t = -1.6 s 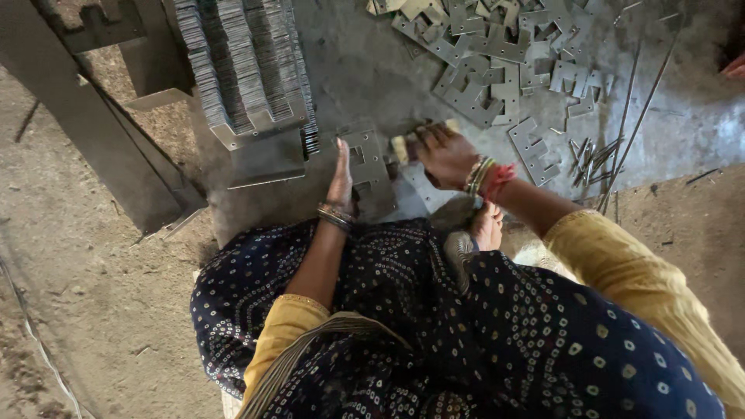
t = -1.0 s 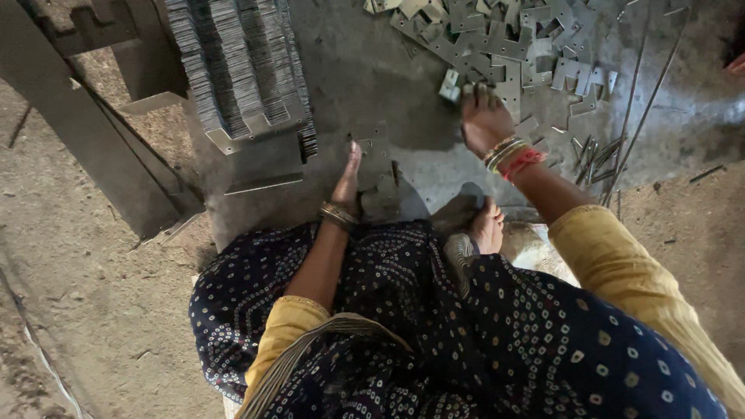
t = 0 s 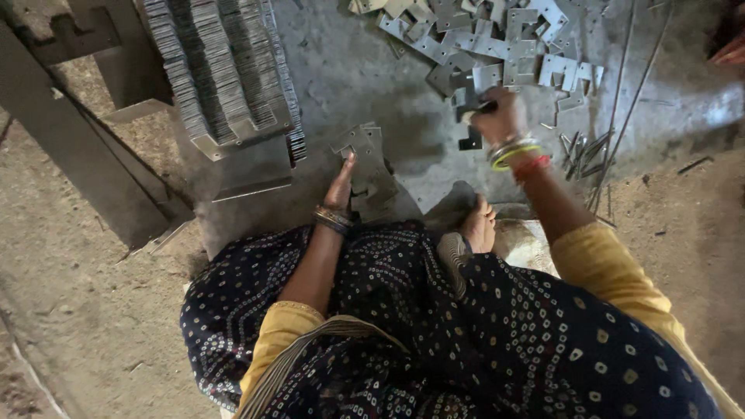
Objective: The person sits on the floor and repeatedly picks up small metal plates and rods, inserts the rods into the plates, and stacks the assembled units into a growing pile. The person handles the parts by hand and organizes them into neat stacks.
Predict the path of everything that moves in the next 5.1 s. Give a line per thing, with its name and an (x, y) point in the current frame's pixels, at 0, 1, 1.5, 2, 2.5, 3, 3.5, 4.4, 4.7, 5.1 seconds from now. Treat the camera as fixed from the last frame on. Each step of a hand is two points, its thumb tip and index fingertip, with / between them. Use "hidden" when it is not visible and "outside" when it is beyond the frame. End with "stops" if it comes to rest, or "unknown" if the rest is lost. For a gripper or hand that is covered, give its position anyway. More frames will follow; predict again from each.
bunch of E-shaped metal plates: (368, 170) (383, 170) (355, 186) (358, 177) (358, 176) (359, 177) (357, 173) (367, 175) stops
E-shaped metal plate: (468, 114) (391, 165) hidden hidden hidden hidden hidden hidden hidden hidden
E-shaped metal plate: hidden hidden hidden hidden hidden hidden hidden (428, 120) (408, 170) (391, 142)
left hand: (345, 155)/(356, 147) (349, 156)/(378, 156) (354, 174)/(370, 173) (351, 165)/(361, 159) (337, 163)/(357, 157) (349, 162)/(370, 162) (355, 164)/(369, 164) (355, 172)/(367, 169) (360, 171)/(371, 168) (353, 164)/(366, 159)
right hand: (470, 114)/(475, 99) (439, 167)/(433, 155) (425, 71)/(429, 31) (473, 122)/(480, 94) (444, 120)/(437, 109) (436, 110)/(453, 87) (431, 119)/(444, 100) (435, 124)/(435, 111) (404, 166)/(405, 147) (403, 157)/(403, 130)

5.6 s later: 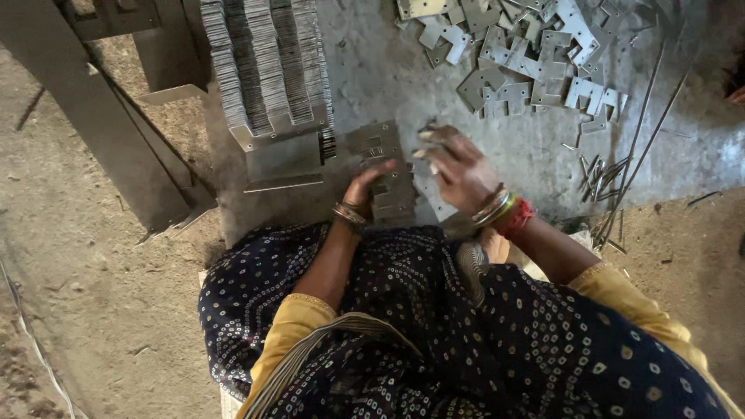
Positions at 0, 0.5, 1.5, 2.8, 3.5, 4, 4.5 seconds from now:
bunch of E-shaped metal plates: (382, 170) (426, 182) (396, 158) (247, 135) (255, 139) hidden hidden
dark E-shaped metal plate: hidden hidden hidden hidden hidden (679, 321) (666, 335)
left hand: (377, 164)/(394, 162) (410, 182)/(410, 169) (375, 184)/(373, 127) (212, 166)/(181, 130) (223, 167)/(183, 112) (321, 142)/(316, 119) (390, 183)/(393, 174)
right hand: (431, 160)/(419, 151) (421, 196)/(443, 139) (410, 182)/(415, 139) (291, 142)/(285, 87) (300, 152)/(306, 104) (592, 182)/(608, 164) (637, 316)/(662, 324)

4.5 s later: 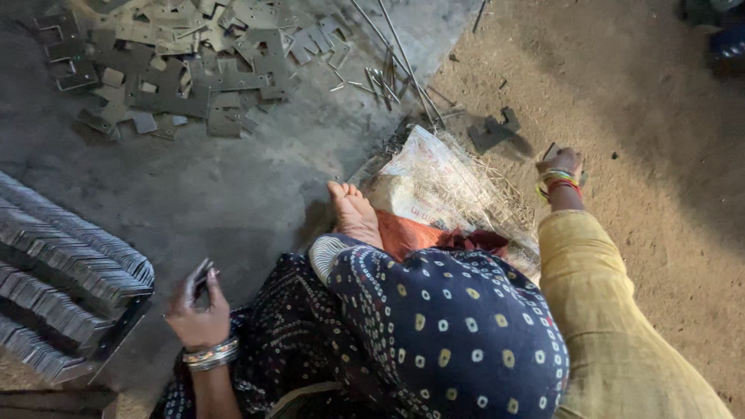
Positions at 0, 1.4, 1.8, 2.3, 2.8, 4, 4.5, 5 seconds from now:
bunch of E-shaped metal plates: hidden hidden hidden hidden hidden (208, 244) (177, 280) (186, 280)
dark E-shaped metal plate: (559, 161) (447, 140) (430, 124) (347, 136) (221, 153) hidden hidden hidden
E-shaped metal plate: hidden hidden hidden (132, 200) (132, 200) (132, 200) (157, 193) hidden
left hand: (207, 270)/(202, 261) (199, 278)/(190, 269) (195, 265)/(184, 257) (194, 262)/(186, 255) (176, 215)/(188, 201) (184, 258)/(167, 244) (147, 277)/(172, 265) (180, 274)/(184, 267)
right hand: (536, 161)/(559, 149) (468, 158)/(455, 145) (461, 153)/(450, 126) (458, 143)/(453, 128) (295, 130)/(285, 116) (189, 194)/(169, 181) (178, 197)/(170, 178) (157, 108)/(132, 68)

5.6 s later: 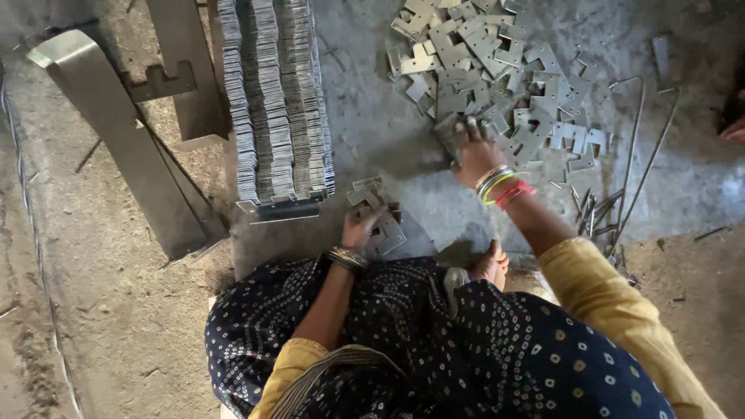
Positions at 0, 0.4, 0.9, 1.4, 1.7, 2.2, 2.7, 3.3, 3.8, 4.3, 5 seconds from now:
left hand: (379, 212)/(364, 210) (383, 212)/(378, 205) (382, 211)/(380, 202) (380, 213)/(374, 205) (383, 212)/(383, 204) (379, 216)/(374, 207) (373, 210)/(380, 206) (336, 204)/(373, 199) (345, 202)/(381, 199) (347, 197)/(380, 199) (362, 204)/(372, 201)
right hand: (457, 166)/(460, 127) (450, 175)/(449, 155) (446, 183)/(447, 167) (482, 160)/(459, 145) (482, 156)/(466, 144) (444, 123)/(460, 105) (438, 125)/(451, 117) (448, 80)/(477, 45) (422, 144)/(424, 108) (466, 122)/(455, 97) (446, 140)/(430, 117)

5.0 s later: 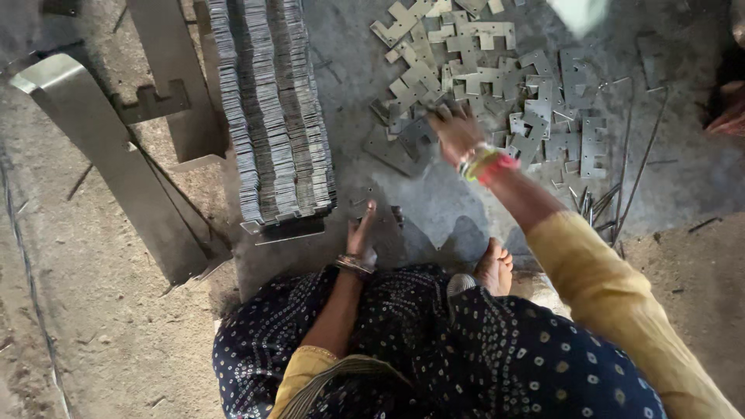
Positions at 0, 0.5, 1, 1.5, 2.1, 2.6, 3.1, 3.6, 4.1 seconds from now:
left hand: (361, 205)/(372, 202) (375, 206)/(377, 203) (374, 205)/(369, 198) (366, 202)/(376, 200) (372, 204)/(371, 197) (366, 207)/(383, 205) (374, 212)/(378, 206) (375, 207)/(388, 202) (380, 204)/(392, 200)
right hand: (444, 139)/(427, 117) (444, 143)/(439, 125) (410, 169)/(405, 144) (431, 152)/(416, 127) (425, 168)/(419, 142) (417, 90)/(426, 68) (422, 139)/(402, 118) (423, 181)/(407, 168) (437, 176)/(428, 159)

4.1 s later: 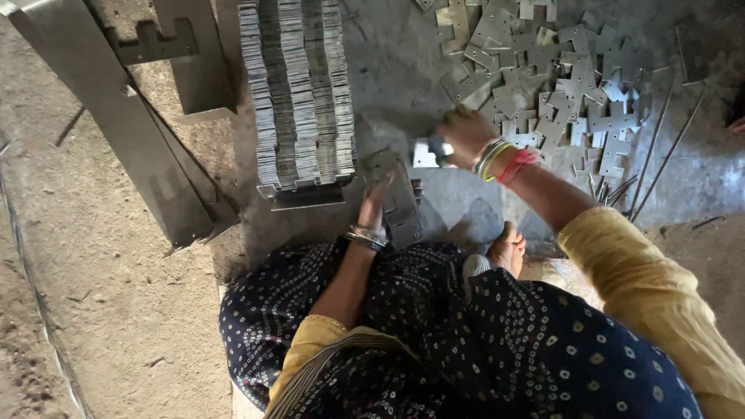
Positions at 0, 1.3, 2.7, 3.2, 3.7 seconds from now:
bunch of E-shaped metal plates: (393, 198) (394, 190) (396, 198) (461, 182) (418, 172)
left hand: (386, 183)/(399, 179) (375, 183)/(389, 181) (386, 182)/(402, 177) (441, 193)/(446, 175) (395, 149)/(395, 143)
right hand: (448, 155)/(439, 137) (442, 186)/(427, 180) (420, 192)/(406, 192) (446, 194)/(476, 142) (441, 182)/(452, 144)

